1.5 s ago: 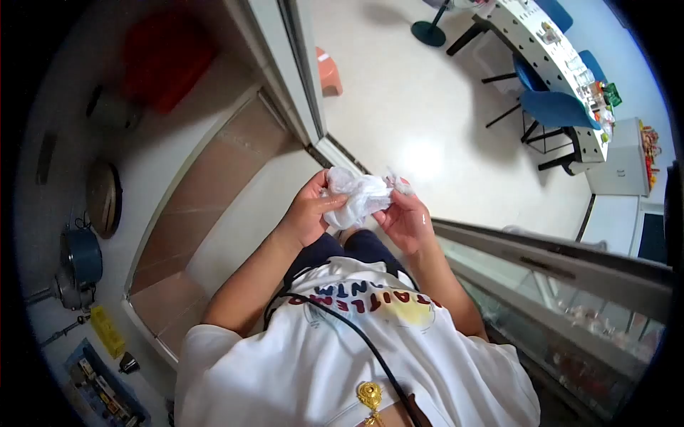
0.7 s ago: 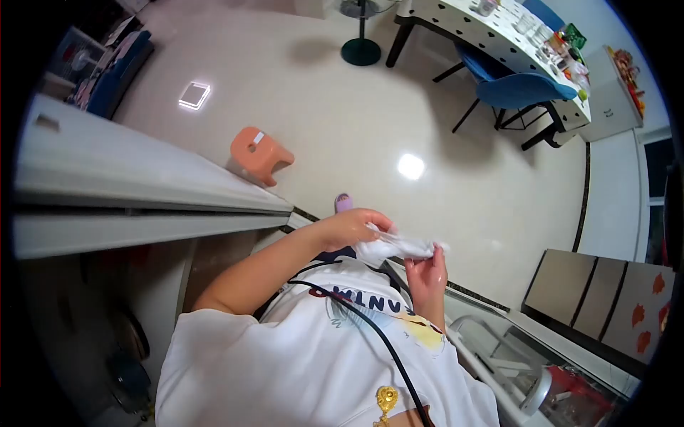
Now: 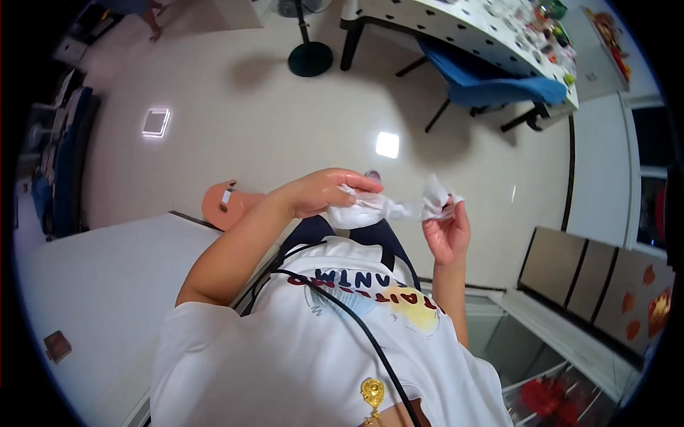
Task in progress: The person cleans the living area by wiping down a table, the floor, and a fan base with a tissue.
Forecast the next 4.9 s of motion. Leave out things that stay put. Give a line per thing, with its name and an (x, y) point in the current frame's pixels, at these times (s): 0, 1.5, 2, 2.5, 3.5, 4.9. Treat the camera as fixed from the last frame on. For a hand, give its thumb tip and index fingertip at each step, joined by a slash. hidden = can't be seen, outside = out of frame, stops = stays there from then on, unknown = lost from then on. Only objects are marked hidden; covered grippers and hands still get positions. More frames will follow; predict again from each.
crumpled white tissue: (387, 207) (163, 10) (144, 7) (133, 4) (108, 18) (92, 25)
left hand: (351, 208)/(378, 191) (155, 12)/(164, 6) (142, 8)/(142, 11) (126, 5)/(128, 10) (107, 19)/(108, 20) (95, 66)/(95, 67)
right hand: (462, 203)/(451, 198) outside (146, 4)/(146, 7) (138, 0)/(137, 3) (107, 15)/(107, 20) (92, 23)/(91, 25)

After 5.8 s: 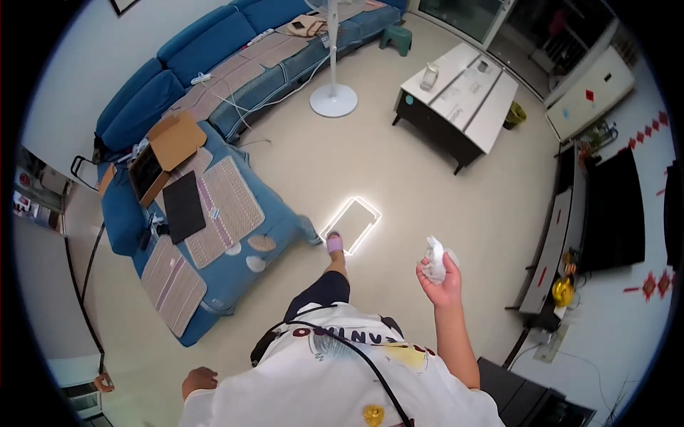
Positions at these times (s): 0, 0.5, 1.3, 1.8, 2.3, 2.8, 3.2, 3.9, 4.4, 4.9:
crumpled white tissue: (434, 262) (452, 157) (432, 40) (444, 39) (433, 6) outside outside (392, 21) (348, 14) (339, 22)
left hand: (218, 383)/(214, 374) (345, 80)/(347, 77) (381, 29)/(381, 31) (402, 18)/(403, 20) (366, 10)/(366, 12) outside outside (385, 10)/(385, 13) (348, 4)/(345, 7) (343, 12)/(339, 15)
right hand: (446, 253)/(436, 249) (459, 132)/(452, 132) (434, 25)/(431, 26) (445, 25)/(442, 26) outside outside outside outside outside outside

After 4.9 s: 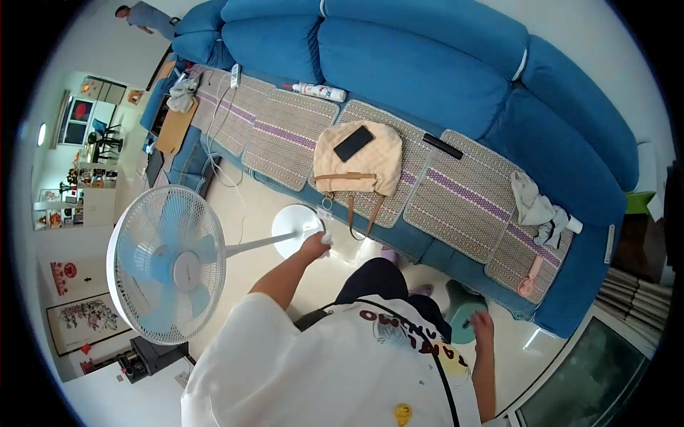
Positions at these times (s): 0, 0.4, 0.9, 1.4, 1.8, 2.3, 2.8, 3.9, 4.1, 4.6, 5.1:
crumpled white tissue: (324, 237) (435, 252) (501, 396) (433, 418) (365, 417) (321, 400) (324, 399) (335, 421) (327, 417) (305, 409) (316, 419)
left hand: (330, 248)/(326, 237) (447, 268)/(449, 253) (501, 409)/(510, 404) outside/(434, 426) outside (342, 407)/(350, 405) (362, 398)/(369, 405) (356, 400)/(372, 408) stops
right hand: (474, 316)/(475, 311) (458, 368)/(456, 363) (492, 416)/(497, 403) outside outside (301, 392)/(300, 387) (326, 390)/(328, 396) (341, 419)/(335, 422) (333, 411)/(328, 416) (306, 409)/(298, 408) (320, 417)/(314, 420)

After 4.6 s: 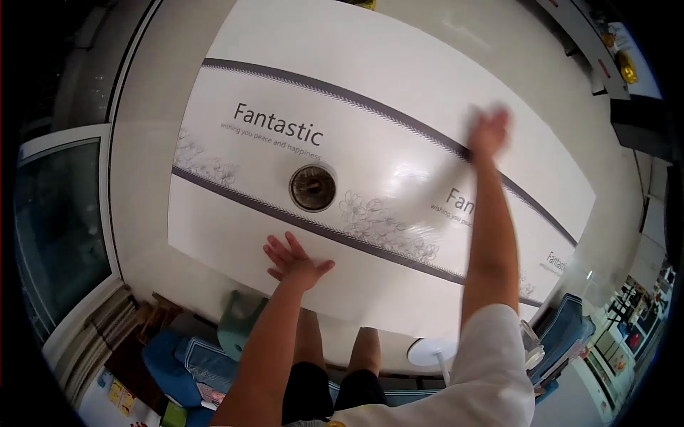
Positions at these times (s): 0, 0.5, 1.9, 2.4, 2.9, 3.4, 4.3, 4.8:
crumpled white tissue: (483, 124) (451, 97) (344, 294) (490, 320) (570, 231) (538, 145) (431, 109) (427, 104)
small metal cup: (312, 188) (312, 188) (312, 188) (312, 188) (312, 188) (312, 188) (312, 188) (386, 195)
left hand: (335, 265)/(284, 235) (335, 264)/(283, 234) (319, 269)/(278, 230) (318, 273)/(277, 233) (452, 259)/(428, 221) (458, 264)/(429, 222) (443, 270)/(415, 233) (387, 208)/(371, 175)
right hand: (479, 113)/(499, 110) (437, 94)/(457, 75) (326, 308)/(338, 288) (486, 312)/(503, 314) (571, 222)/(579, 228) (518, 150)/(529, 132) (418, 112)/(437, 87) (420, 102)/(436, 77)

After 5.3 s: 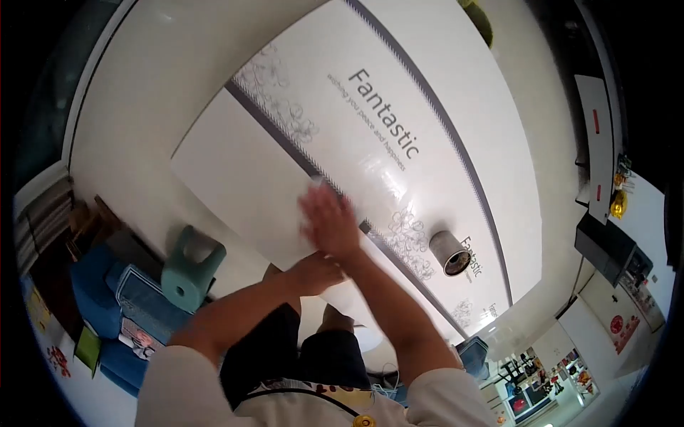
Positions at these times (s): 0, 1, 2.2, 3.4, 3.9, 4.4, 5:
crumpled white tissue: (320, 208) (452, 107) (439, 167) (254, 228) (276, 198) (292, 140) (289, 140)
small white paper scrap: hidden hidden (217, 131) (217, 131) (217, 131) (217, 131) (234, 91)
left hand: (335, 278)/(343, 275) (274, 173)/(231, 114) (276, 169)/(235, 111) (211, 162)/(188, 132) (218, 177)/(195, 138) (190, 152)/(194, 148) (229, 96)/(233, 92)
right hand: (305, 227)/(304, 198) (440, 105)/(466, 90) (446, 159)/(468, 154) (246, 231)/(260, 212) (288, 188)/(298, 179) (281, 141)/(311, 125) (279, 142)/(311, 126)

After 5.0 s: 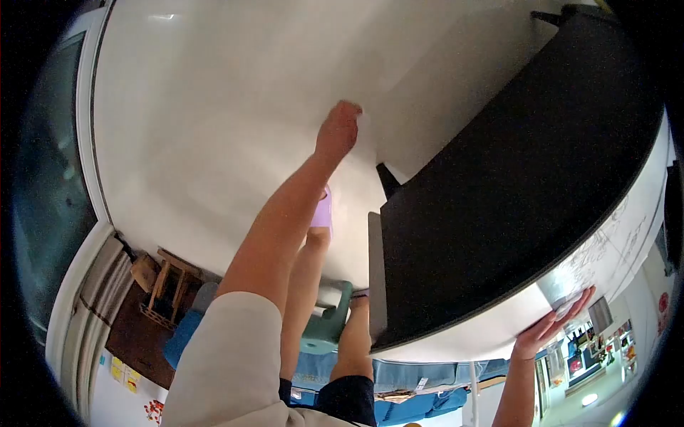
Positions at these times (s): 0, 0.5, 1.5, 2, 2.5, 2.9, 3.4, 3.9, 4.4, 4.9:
crumpled white tissue: (566, 311) (566, 306) (511, 362) (411, 310) (429, 247) (432, 257) (466, 259) (380, 213) (488, 269) (410, 247)
small white paper scrap: (359, 113) (418, 90) (426, 301) hidden hidden hidden hidden hidden hidden hidden
left hand: (351, 121)/(356, 113) (406, 107)/(417, 100) (417, 306)/(424, 299) (412, 346)/(412, 330) (399, 341)/(409, 330) (389, 352)/(400, 341) (400, 356)/(408, 345) (394, 362)/(401, 348) (394, 363)/(405, 349) (398, 369)/(405, 356)
right hand: (557, 313)/(588, 289) (554, 315)/(587, 289) (512, 371)/(524, 353) (412, 312)/(420, 304) (424, 252)/(435, 246) (428, 259)/(437, 256) (463, 259)/(473, 260) (370, 223)/(373, 211) (486, 265)/(492, 268) (401, 255)/(407, 246)

